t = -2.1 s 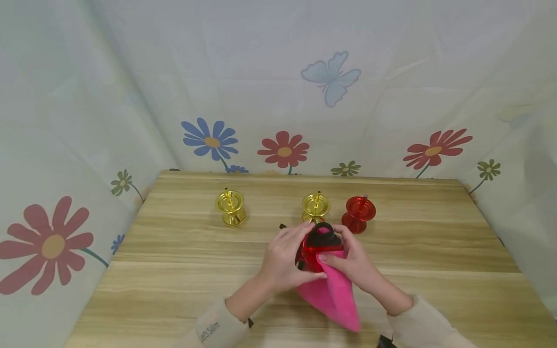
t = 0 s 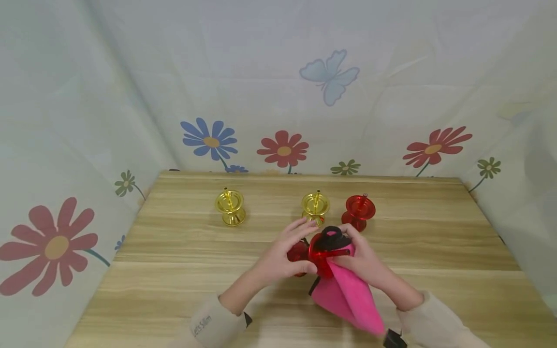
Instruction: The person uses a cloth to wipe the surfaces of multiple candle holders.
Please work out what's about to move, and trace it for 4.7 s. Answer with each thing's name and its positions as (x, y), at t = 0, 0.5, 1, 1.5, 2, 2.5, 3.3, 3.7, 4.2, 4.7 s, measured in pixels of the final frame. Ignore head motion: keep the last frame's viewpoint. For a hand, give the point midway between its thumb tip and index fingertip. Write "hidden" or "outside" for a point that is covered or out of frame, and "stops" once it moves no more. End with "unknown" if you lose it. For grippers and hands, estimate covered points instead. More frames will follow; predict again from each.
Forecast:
pink and black cloth: (346, 287) (342, 288) (344, 284) (347, 284) (347, 284) (347, 281) (344, 264) (338, 234) (326, 243) (313, 245)
red candle holder: (312, 256) (312, 257) (313, 254) (312, 261) (315, 252) (315, 252) (310, 262) (298, 243) (296, 234) (295, 230)
left hand: (314, 245) (320, 255) (314, 245) (311, 238) (322, 248) (314, 240) (311, 248) (292, 226) (285, 215) (287, 215)
right hand: (322, 244) (319, 245) (319, 242) (320, 241) (323, 239) (322, 235) (325, 228) (342, 212) (331, 232) (312, 243)

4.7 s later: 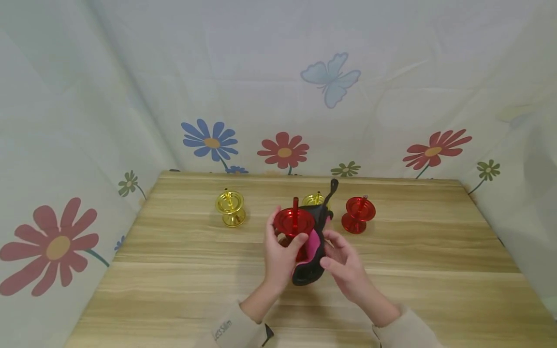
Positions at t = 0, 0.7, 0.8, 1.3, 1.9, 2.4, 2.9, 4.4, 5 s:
pink and black cloth: (313, 246) (320, 242) (322, 241) (330, 243) (335, 243) (336, 239) stops
red candle holder: (295, 231) (300, 233) (301, 233) (308, 242) (312, 242) (315, 239) (318, 242) stops
left hand: (288, 216) (293, 218) (294, 218) (300, 220) (300, 217) (301, 220) (299, 221) (302, 225) (305, 227)
right hand: (312, 244) (300, 249) (300, 249) (315, 250) (324, 246) (326, 242) (330, 239) (330, 234) (328, 234)

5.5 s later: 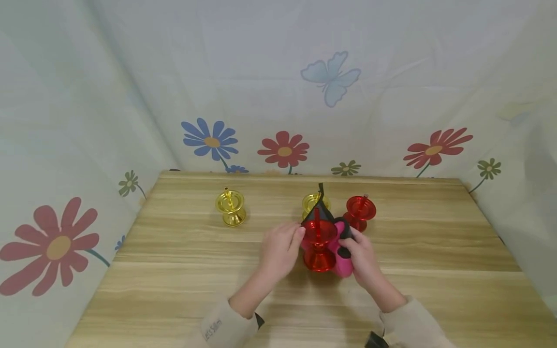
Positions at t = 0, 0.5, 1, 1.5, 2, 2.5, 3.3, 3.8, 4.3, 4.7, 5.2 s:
pink and black cloth: (339, 241) (339, 240) (337, 246) (338, 252) (335, 260) (333, 261) (335, 260) (335, 261) (336, 261) (338, 256) (339, 245)
red candle holder: (319, 244) (318, 247) (311, 249) (285, 213) (279, 204) stops
gold candle holder: (231, 207) (231, 207) (231, 207) (231, 207) (231, 207) (231, 207) (231, 207) (231, 207) (231, 208) (231, 213) (259, 237)
left hand: (300, 227) (311, 234) (304, 235) (278, 204) (274, 198) (272, 201) (249, 203) (222, 201) (227, 202) (228, 205) (257, 228)
right hand: (331, 231) (327, 233) (332, 230) (346, 232) (338, 243) (338, 243) (338, 241) (338, 241) (340, 240) (346, 238) (351, 231)

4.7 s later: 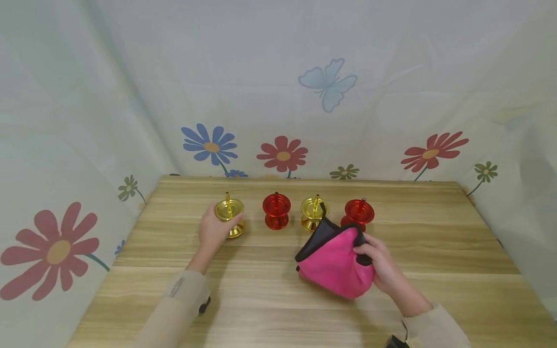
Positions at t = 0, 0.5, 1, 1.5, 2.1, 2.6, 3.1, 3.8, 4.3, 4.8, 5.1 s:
pink and black cloth: (335, 258) (336, 247) (338, 228) (317, 244) (313, 250) (323, 264) (331, 276) (333, 288) (338, 276) (337, 283) (336, 272)
gold candle holder: (230, 216) (256, 239) (286, 262) (291, 257) (290, 247) (295, 255) (298, 262) (298, 266) (292, 259) (298, 254) (291, 255)
left hand: (227, 209) (256, 231) (286, 257) (292, 254) (289, 243) (298, 250) (298, 257) stops
right hand: (343, 240) (348, 233) (350, 226) (326, 256) (318, 260) (310, 250) (306, 259) (307, 256) (307, 258) (305, 251) (303, 254)

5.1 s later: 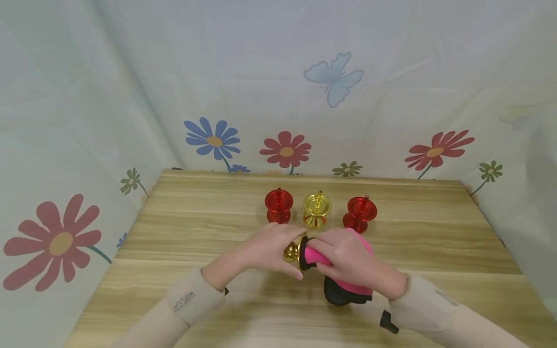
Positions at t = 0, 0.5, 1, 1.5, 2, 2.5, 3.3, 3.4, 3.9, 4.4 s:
pink and black cloth: (339, 270) (334, 269) (331, 261) (336, 258) (336, 261) (335, 263) (341, 257) (340, 257) (330, 264) (323, 260)
gold candle holder: (294, 251) (297, 244) (298, 239) (296, 239) (298, 238) (298, 241) (292, 237) (296, 237) (299, 237) (302, 239)
left hand: (301, 252) (300, 243) (300, 239) (302, 237) (303, 235) (301, 241) (293, 237) (295, 237) (303, 236) (305, 238)
right hand: (306, 251) (304, 242) (303, 236) (306, 241) (306, 238) (306, 241) (321, 232) (318, 234) (311, 241) (312, 233)

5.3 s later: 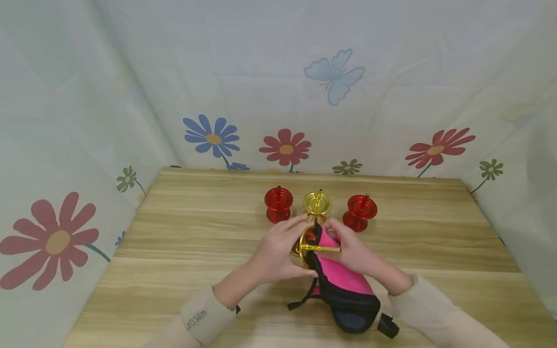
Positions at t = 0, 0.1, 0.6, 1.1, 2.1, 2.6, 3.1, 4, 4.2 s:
left hand: (309, 248) (310, 251) (308, 240) (303, 230) (299, 229) (304, 240) (301, 232) (302, 228) (305, 232)

